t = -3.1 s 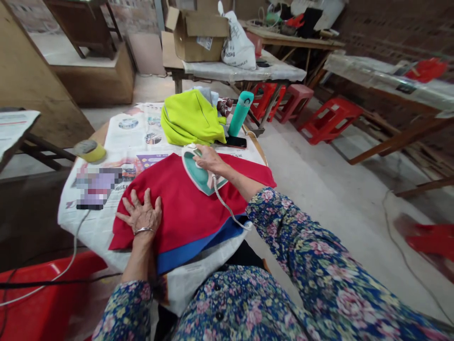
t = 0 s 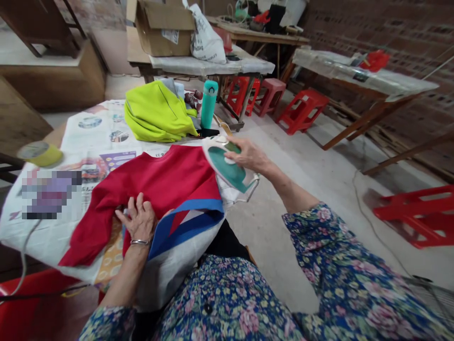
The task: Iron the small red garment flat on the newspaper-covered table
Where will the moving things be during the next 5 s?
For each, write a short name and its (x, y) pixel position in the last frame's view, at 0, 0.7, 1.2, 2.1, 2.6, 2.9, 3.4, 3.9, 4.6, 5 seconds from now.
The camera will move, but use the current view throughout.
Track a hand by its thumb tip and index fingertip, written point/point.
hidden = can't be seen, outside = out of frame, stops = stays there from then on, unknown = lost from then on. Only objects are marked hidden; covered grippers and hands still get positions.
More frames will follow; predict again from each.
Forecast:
teal and white iron: hidden (182, 189) (187, 188) (191, 194) (199, 188) (200, 188) (199, 187) (200, 189) (199, 219) (214, 228)
small red sweatshirt with blue hem: (167, 192) (169, 203) (169, 203) (169, 203) (168, 202) (167, 201) stops
left hand: (151, 206)/(153, 205) (190, 248)/(209, 242) (178, 247)/(184, 233) (161, 246)/(148, 247) unknown

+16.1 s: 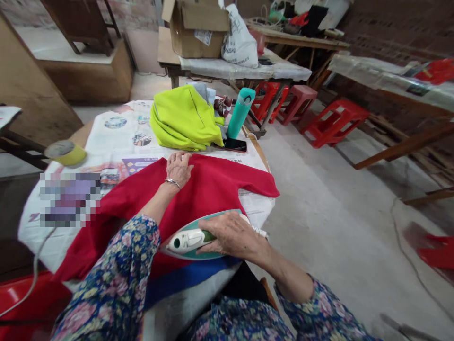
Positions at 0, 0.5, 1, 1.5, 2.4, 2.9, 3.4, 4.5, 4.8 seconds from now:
teal and white iron: (201, 239) (202, 236) (203, 256) (206, 218) (180, 192) (176, 229) (184, 192) (229, 179) (228, 178)
small red sweatshirt with blue hem: (188, 210) (183, 220) stops
left hand: (189, 166)/(190, 157) (158, 205)/(147, 189) (166, 214)/(179, 200) (188, 251)/(190, 227) (199, 276)/(209, 254) (191, 280)/(200, 262) (191, 275)/(203, 262) (198, 261)/(206, 246) (216, 232)/(211, 233)
right hand: (192, 252)/(201, 238) (196, 242)/(204, 230) (201, 260)/(210, 246) (200, 207)/(219, 209) (164, 183)/(163, 174) (170, 235)/(157, 224) (172, 185)/(174, 176) (218, 162)/(222, 163) (218, 162)/(222, 164)

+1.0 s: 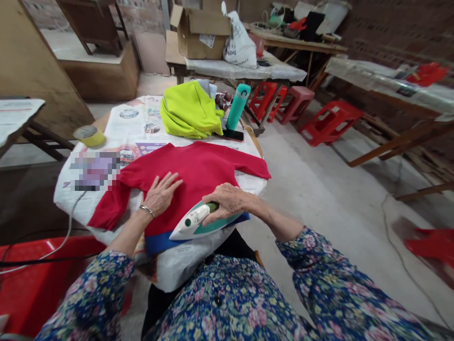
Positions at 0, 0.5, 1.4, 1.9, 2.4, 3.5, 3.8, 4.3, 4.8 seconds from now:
teal and white iron: (204, 220) (207, 190) (184, 173) (181, 199) (188, 172) (227, 164) (226, 162) (224, 171) (197, 196)
left hand: (171, 192)/(183, 182) (190, 224)/(192, 205) (199, 243)/(209, 226) (192, 244)/(201, 232) (193, 238)/(203, 230) (199, 228)/(206, 219) (215, 209)/(211, 211) (223, 226)/(235, 215) (222, 233)/(233, 223)
right hand: (201, 222)/(210, 213) (202, 180)/(217, 184) (171, 163)/(170, 157) (177, 202)/(166, 194) (178, 165)/(180, 159) (218, 148)/(221, 149) (218, 147)/(221, 150) (220, 163)/(220, 155) (191, 193)/(187, 183)

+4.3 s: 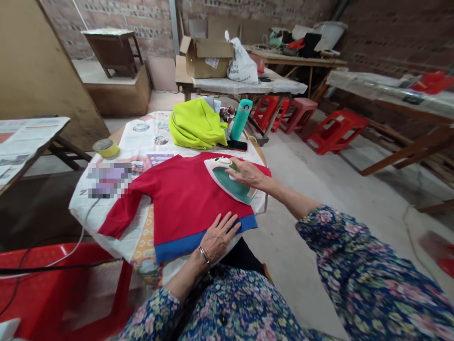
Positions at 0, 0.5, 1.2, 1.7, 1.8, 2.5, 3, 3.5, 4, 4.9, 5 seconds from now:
teal and white iron: (230, 179) (203, 204) (191, 203) (191, 219) (191, 218) (193, 209) (192, 194) (191, 210) (203, 237) (242, 207) (242, 205)
small red sweatshirt with blue hem: (196, 201) (196, 201) (196, 201) (196, 201) (196, 201) (200, 202) (197, 190) stops
left hand: (229, 235)/(241, 224) (228, 242)/(240, 232) (235, 242)/(243, 229) (163, 260)/(168, 247) (152, 211)/(155, 201) (186, 161)/(181, 156) (180, 165)/(182, 162) (179, 184)/(181, 185) (183, 192)/(182, 185) (215, 224)/(216, 213) (216, 223)/(216, 214)
right hand: (225, 171)/(226, 164) (197, 200)/(194, 190) (183, 198)/(182, 191) (188, 218)/(183, 211) (186, 218)/(181, 210) (188, 212)/(179, 201) (187, 195)/(181, 186) (184, 212)/(181, 202) (206, 247)/(193, 234) (242, 201)/(235, 186) (242, 199)/(236, 184)

